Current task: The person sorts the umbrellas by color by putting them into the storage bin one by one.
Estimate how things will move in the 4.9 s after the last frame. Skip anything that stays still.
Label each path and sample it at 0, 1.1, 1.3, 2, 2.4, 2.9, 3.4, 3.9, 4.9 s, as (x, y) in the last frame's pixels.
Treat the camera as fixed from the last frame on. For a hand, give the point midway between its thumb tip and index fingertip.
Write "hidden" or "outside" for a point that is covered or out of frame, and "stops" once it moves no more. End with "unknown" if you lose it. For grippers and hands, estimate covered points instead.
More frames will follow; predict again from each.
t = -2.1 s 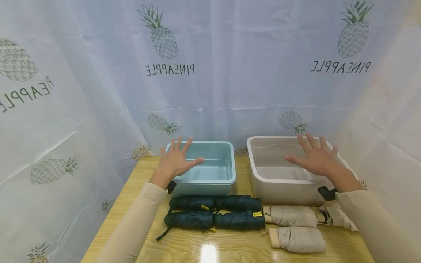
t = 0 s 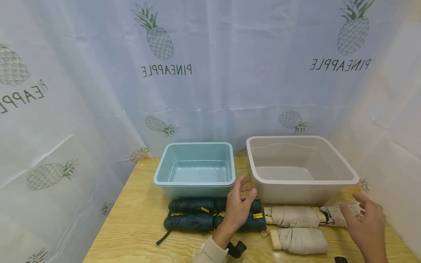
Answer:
loosely folded beige umbrella: (339, 215) (339, 215) (339, 215) (340, 215) (340, 214) (340, 215) (340, 214) (341, 214) (347, 211)
left hand: (253, 183) (257, 170) stops
right hand: (355, 202) (356, 205) (356, 205) (358, 206) (358, 208) (357, 211) (358, 211) (361, 209) (372, 212)

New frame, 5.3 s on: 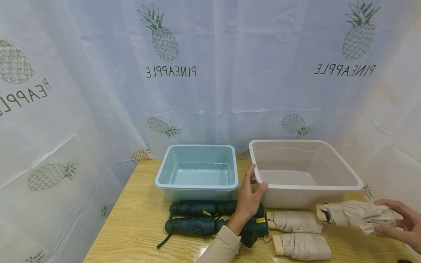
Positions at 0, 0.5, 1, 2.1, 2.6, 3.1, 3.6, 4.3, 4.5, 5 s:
loosely folded beige umbrella: (355, 215) (349, 210) (343, 203) (329, 179) (318, 166) (307, 157) (299, 154) (289, 151) (286, 153) (281, 161)
right hand: (378, 215) (374, 208) (368, 201) (355, 177) (343, 164) (329, 154) (317, 150) (303, 147) (299, 149) (291, 155)

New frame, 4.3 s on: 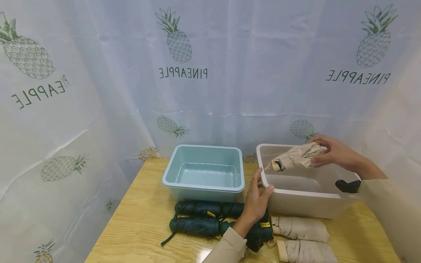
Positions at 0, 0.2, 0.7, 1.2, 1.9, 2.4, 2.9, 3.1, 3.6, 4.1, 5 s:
loosely folded beige umbrella: (297, 156) (294, 158) (289, 165) (284, 169) (284, 171) (286, 174) (283, 179) stops
right hand: (311, 153) (307, 155) (299, 161) (292, 165) (293, 166) (299, 171) (298, 166) (295, 162) (297, 161) (326, 179) (337, 234)

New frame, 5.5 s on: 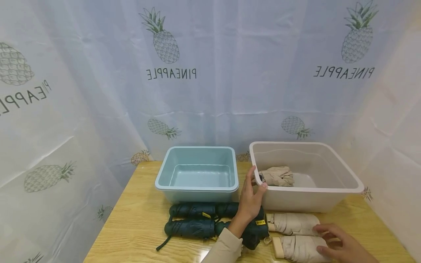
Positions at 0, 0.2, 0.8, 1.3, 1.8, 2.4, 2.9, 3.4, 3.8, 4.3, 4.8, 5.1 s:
rolled beige umbrella: (301, 248) (301, 248) (302, 248) (303, 248) (303, 246) (304, 243) (305, 242) (306, 240) (311, 232) (312, 221) (318, 210) (322, 203)
right hand: (320, 240) (319, 243) (318, 249) (318, 250) (320, 245) (323, 241) unknown

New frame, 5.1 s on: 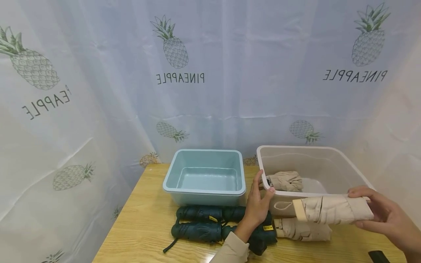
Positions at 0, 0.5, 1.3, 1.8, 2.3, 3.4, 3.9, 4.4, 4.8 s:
rolled beige umbrella: (332, 210) (335, 196) (325, 173) (315, 166) (304, 162) (292, 162) (287, 165) (282, 167) (282, 169)
right hand: (356, 209) (359, 195) (347, 172) (334, 164) (320, 160) (304, 158) (297, 160) (292, 163) (293, 166)

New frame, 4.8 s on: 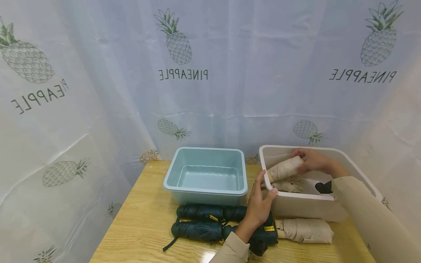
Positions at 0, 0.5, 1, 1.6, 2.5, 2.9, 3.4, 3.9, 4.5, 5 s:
right hand: (296, 166) (301, 170) (304, 163) (335, 181) (329, 229) (321, 232) (318, 237) (318, 239) (325, 236) (328, 234)

